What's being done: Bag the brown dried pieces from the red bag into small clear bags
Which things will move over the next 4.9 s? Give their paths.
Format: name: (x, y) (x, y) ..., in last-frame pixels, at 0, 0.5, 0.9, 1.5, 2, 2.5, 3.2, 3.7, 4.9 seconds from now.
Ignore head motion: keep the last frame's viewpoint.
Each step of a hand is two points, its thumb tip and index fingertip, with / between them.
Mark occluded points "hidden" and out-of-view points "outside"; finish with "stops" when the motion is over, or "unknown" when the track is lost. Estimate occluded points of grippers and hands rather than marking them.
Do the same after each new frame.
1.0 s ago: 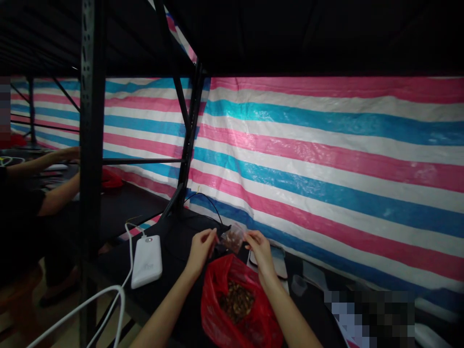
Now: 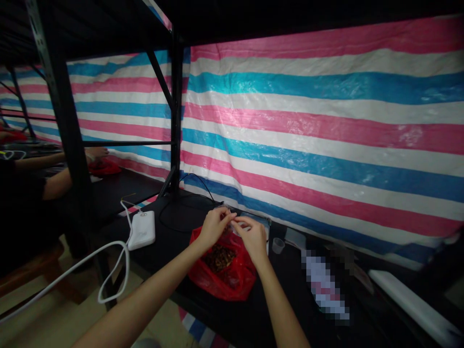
left hand: (236, 213)/(232, 223) (235, 215)/(229, 222) (236, 217)/(232, 224) (231, 223)/(230, 227) (227, 222)/(225, 225) (225, 227)/(227, 219) (218, 222)/(224, 216) (221, 237)/(226, 215) (227, 237)/(226, 224)

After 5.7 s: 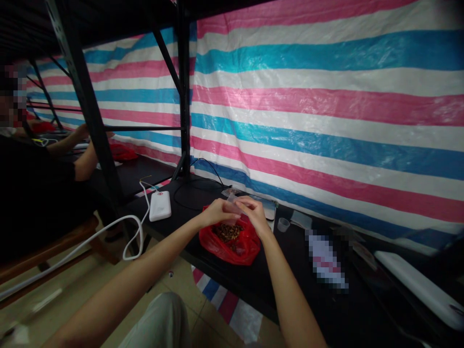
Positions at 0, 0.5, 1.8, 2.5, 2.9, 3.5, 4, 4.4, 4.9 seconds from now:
small clear zip bag: (233, 204) (235, 215) (234, 197) (229, 203) (226, 209) (230, 210) (232, 210) (233, 206) (233, 195)
left hand: (239, 218)/(240, 214) (239, 222)/(237, 225) (230, 200)/(230, 205) (220, 201)/(224, 201) (217, 201)/(222, 202) (225, 207)/(226, 207) (226, 207)/(229, 208) (230, 209)/(229, 207) (230, 204)/(228, 205)
right hand: (238, 203)/(235, 202) (237, 203)/(235, 200) (239, 203)/(238, 203) (239, 206)/(236, 201) (238, 207)/(237, 203) (233, 210)/(232, 208) (233, 212)/(232, 210) (231, 211)/(231, 209) (240, 202)/(240, 199)

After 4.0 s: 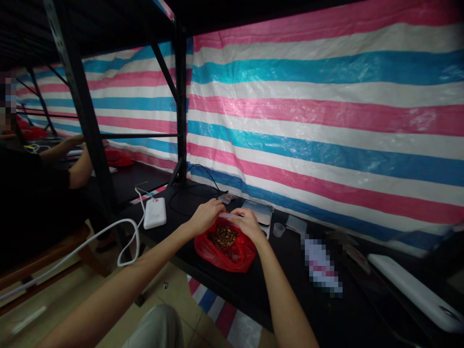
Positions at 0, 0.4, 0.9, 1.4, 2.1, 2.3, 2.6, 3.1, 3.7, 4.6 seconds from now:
small clear zip bag: (228, 216) (228, 212) (228, 200) (293, 219) (295, 223) stops
small clear zip bag: (225, 198) (225, 198) (225, 198) (225, 198) (225, 198) (225, 198) (222, 197) (219, 199) (199, 205) (197, 204)
left hand: (222, 213)/(225, 214) (226, 215)/(225, 213) (226, 209)/(223, 211) (204, 202)/(204, 201) (200, 207)/(204, 206) (198, 206)/(202, 206) (200, 206)/(203, 206) (204, 203)/(208, 205) (200, 200)/(201, 206) (197, 198)/(197, 207)
right hand: (229, 217)/(228, 216) (227, 217)/(227, 215) (236, 208)/(235, 205) (297, 213)/(299, 215) (261, 204)/(262, 203) (230, 204)/(231, 201) (226, 204)/(224, 200) (222, 199)/(220, 200) (199, 205)/(198, 202) (198, 199)/(199, 200)

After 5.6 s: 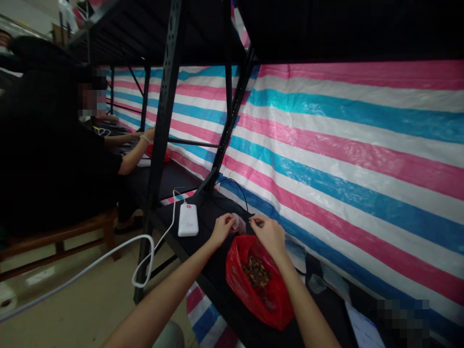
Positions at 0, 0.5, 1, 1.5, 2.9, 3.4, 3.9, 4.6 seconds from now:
small clear zip bag: (238, 224) (272, 234) (272, 245) (271, 254) (268, 239) (273, 242) (272, 241) (268, 243)
left hand: (238, 218)/(236, 220) (268, 228)/(268, 226) (257, 243)/(263, 245) (275, 245)/(273, 234) (267, 231)/(263, 229) (272, 234)/(268, 233) (270, 231)/(267, 229) (264, 232)/(260, 231)
right hand: (253, 220)/(252, 221) (283, 239)/(277, 235) (287, 242)/(280, 236) (282, 245)/(275, 239) (277, 246)/(274, 242) (281, 246)/(276, 243) (280, 244)/(276, 243) (277, 246)/(273, 245)

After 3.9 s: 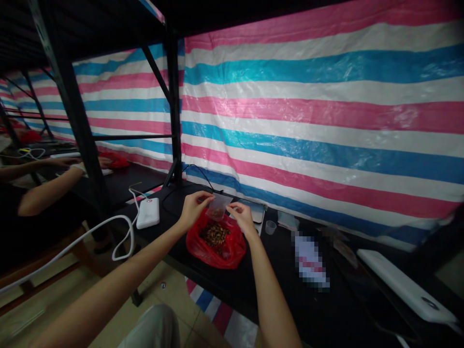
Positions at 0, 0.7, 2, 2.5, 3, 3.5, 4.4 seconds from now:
small clear zip bag: (219, 206) (217, 209) (218, 203) (217, 208) (219, 209) (221, 207) (214, 196)
left hand: (213, 197)/(214, 198) (208, 200)/(209, 201) (215, 212)/(215, 197) (221, 201)/(226, 199) (224, 201)/(228, 199) (225, 198)/(229, 193) (212, 201)/(211, 198)
right hand: (228, 206)/(226, 207) (225, 209)/(224, 209) (220, 214)/(219, 214) (217, 214)/(215, 217) (213, 218)/(210, 219) (213, 218)/(211, 221) (220, 208)/(216, 212)

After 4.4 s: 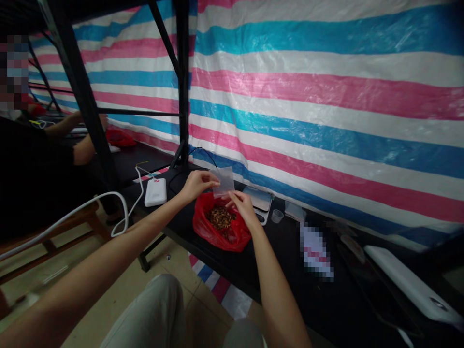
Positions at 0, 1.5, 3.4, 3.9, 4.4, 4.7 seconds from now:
small clear zip bag: (223, 181) (245, 177) (295, 210) stops
small clear bag of brown pieces: (352, 246) (352, 246) (352, 246) (345, 241) (335, 218) (259, 178)
left hand: (222, 185)/(220, 182) (238, 186)/(237, 191) (208, 171)/(211, 176) unknown
right hand: (229, 193)/(224, 196) (245, 188)/(242, 192) (299, 211)/(306, 209) (335, 234)/(344, 225) (340, 211)/(341, 214) (263, 179)/(263, 177)

